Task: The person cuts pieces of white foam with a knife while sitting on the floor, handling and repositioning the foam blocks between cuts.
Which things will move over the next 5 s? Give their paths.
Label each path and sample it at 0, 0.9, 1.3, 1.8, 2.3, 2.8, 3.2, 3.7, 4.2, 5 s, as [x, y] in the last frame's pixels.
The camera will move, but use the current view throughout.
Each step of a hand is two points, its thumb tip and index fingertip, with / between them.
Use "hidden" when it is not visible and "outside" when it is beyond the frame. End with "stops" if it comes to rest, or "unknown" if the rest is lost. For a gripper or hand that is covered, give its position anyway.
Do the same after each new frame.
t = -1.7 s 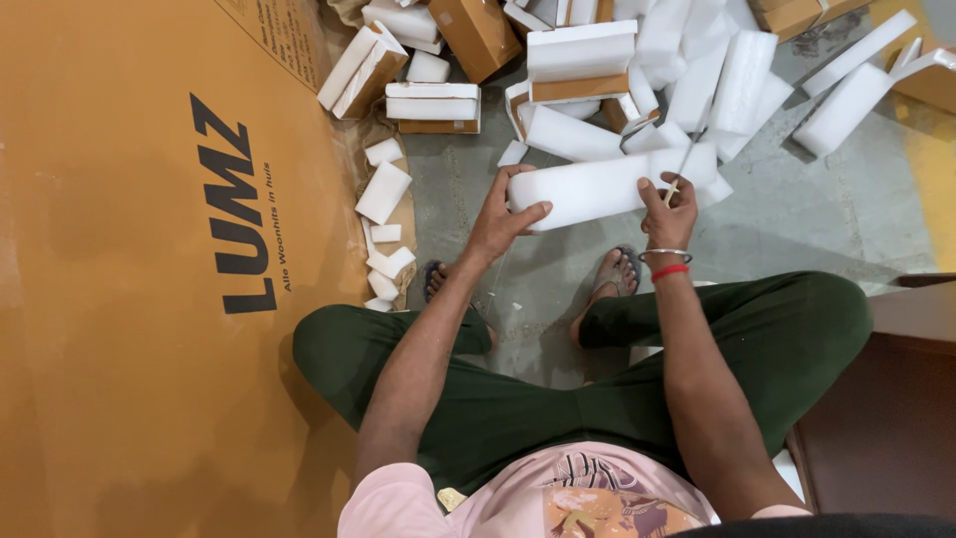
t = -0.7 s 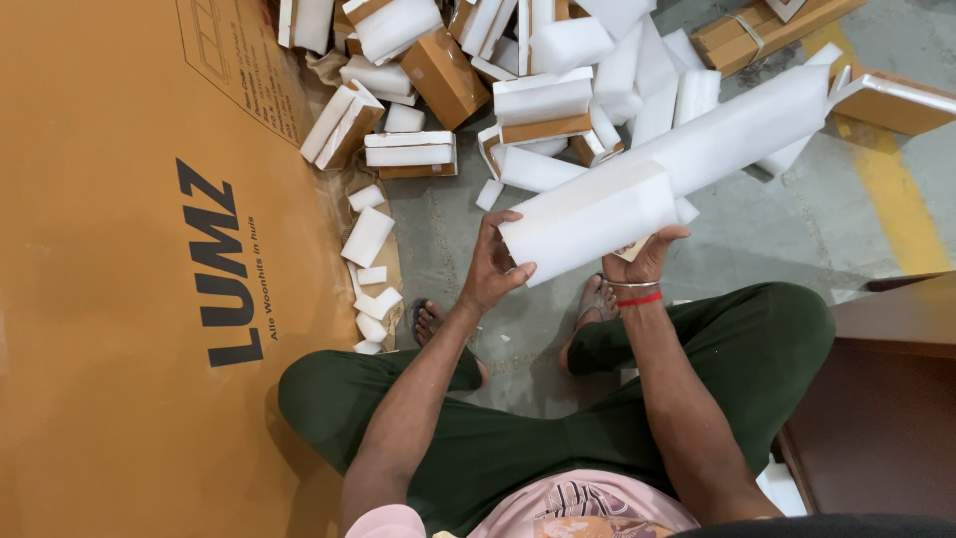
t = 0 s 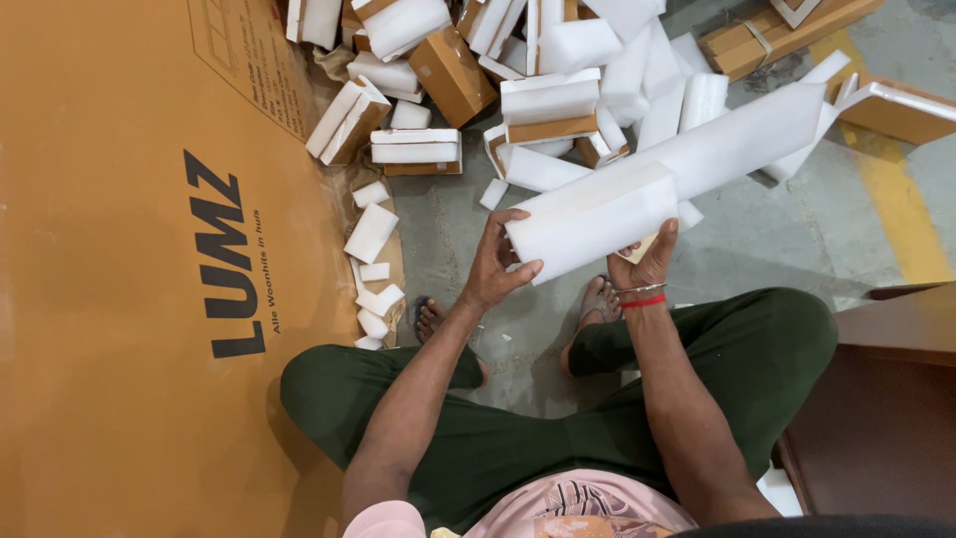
knife with pale handle: [638, 250] [638, 248] [630, 248] [635, 251] [631, 253] [635, 255] [613, 242] [585, 255] [662, 235] [533, 244]
short white foam block: [592, 220] [592, 219] [584, 215] [589, 217] [590, 217] [587, 224] [542, 261] [515, 298] [492, 272] [476, 279]
long white foam strip: [702, 157] [689, 165] [674, 171] [652, 193] [651, 194] [681, 185] [638, 175] [598, 188] [539, 213] [535, 220]
left hand: [537, 267]/[523, 215] [541, 260]/[526, 209] [548, 248]/[523, 201] [554, 249]/[528, 198] [554, 251]/[531, 200] [549, 265]/[529, 207] [555, 281]/[523, 204] [551, 292]/[530, 223] [525, 275]/[496, 220] [515, 277]/[497, 224]
right hand: [678, 221]/[645, 201] [669, 216]/[644, 194] [656, 214]/[635, 199] [661, 203]/[637, 193] [662, 205]/[634, 191] [661, 221]/[641, 204] [596, 238]/[604, 203] [557, 256]/[567, 226] [623, 256]/[634, 255] [550, 292]/[555, 276]

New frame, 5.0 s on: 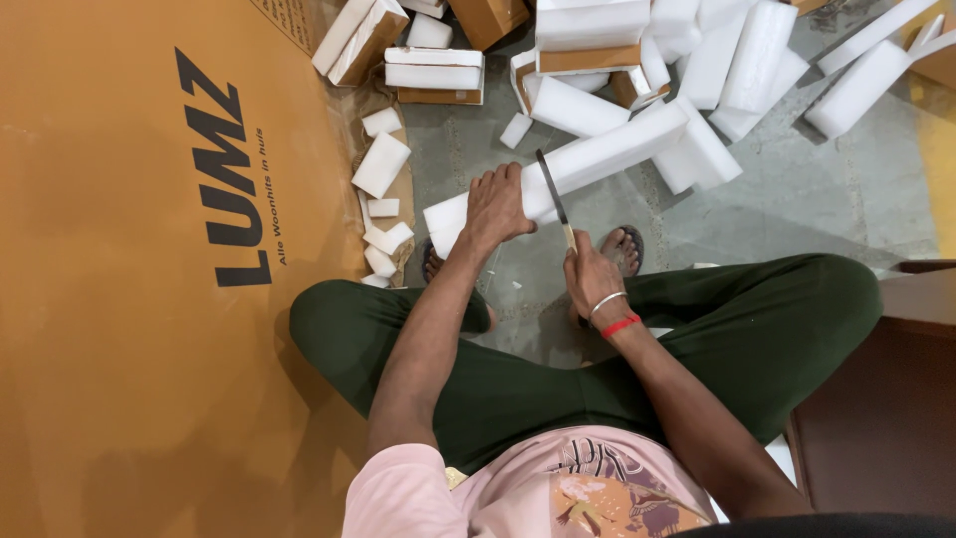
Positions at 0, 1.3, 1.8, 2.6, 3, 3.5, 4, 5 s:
knife with pale handle: [554, 197] [557, 196] [559, 231] [555, 254] [555, 266] [542, 270] [636, 175] [626, 147]
short white foam block: [490, 232] [499, 239] [498, 250] [499, 264] [492, 263] [481, 249] [524, 247] [497, 231]
long white foam strip: [568, 169] [593, 182] [584, 203] [585, 227] [603, 222] stops
cut white foam block: hidden hidden hidden hidden [473, 248] [459, 236] [516, 234] [599, 226]
left hand: [531, 231]/[516, 174] [540, 242]/[533, 193] [529, 252]/[529, 214] [530, 270]/[533, 231] [523, 268]/[527, 230] [517, 255]/[509, 206] [547, 235]/[536, 187] [501, 227]/[483, 194]
right hand: [569, 250]/[575, 234] [569, 250]/[579, 242] [574, 272]/[580, 266] [564, 280]/[573, 275] [559, 280]/[568, 277] [556, 293]/[560, 287] [597, 221]/[610, 205] [629, 176]/[643, 181]

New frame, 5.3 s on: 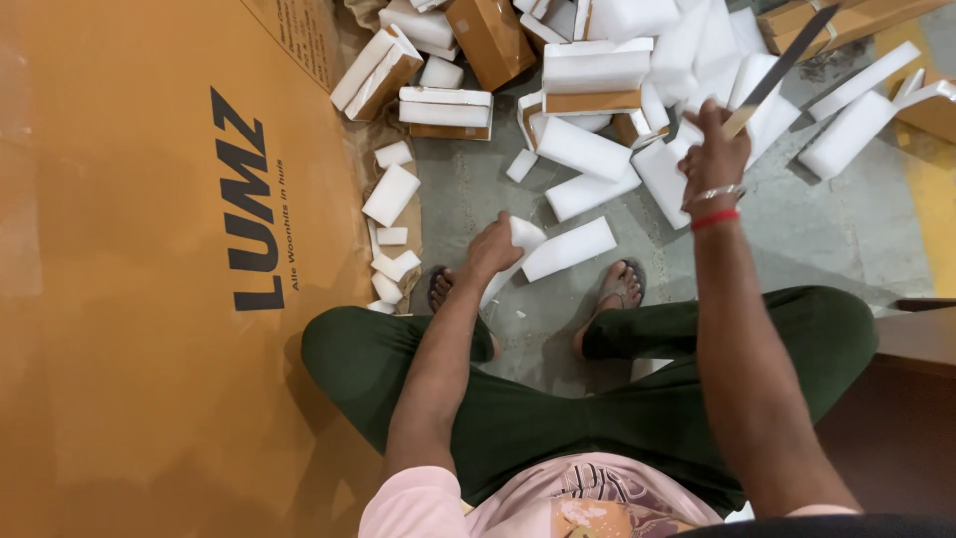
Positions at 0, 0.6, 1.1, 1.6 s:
knife with pale handle: [777, 72] [654, 190] [670, 169] [674, 186]
short white foam block: [511, 251] [614, 238] [629, 227] [613, 225]
long white foam strip: [569, 248] [569, 248] [568, 227] [579, 200]
left hand: [516, 248]/[504, 220] [518, 253]/[515, 230] [529, 272]/[519, 243] [554, 256]/[527, 213]
right hand: [711, 100]/[708, 106] [633, 227]/[662, 202] [654, 220]/[682, 199] [657, 208]/[670, 196]

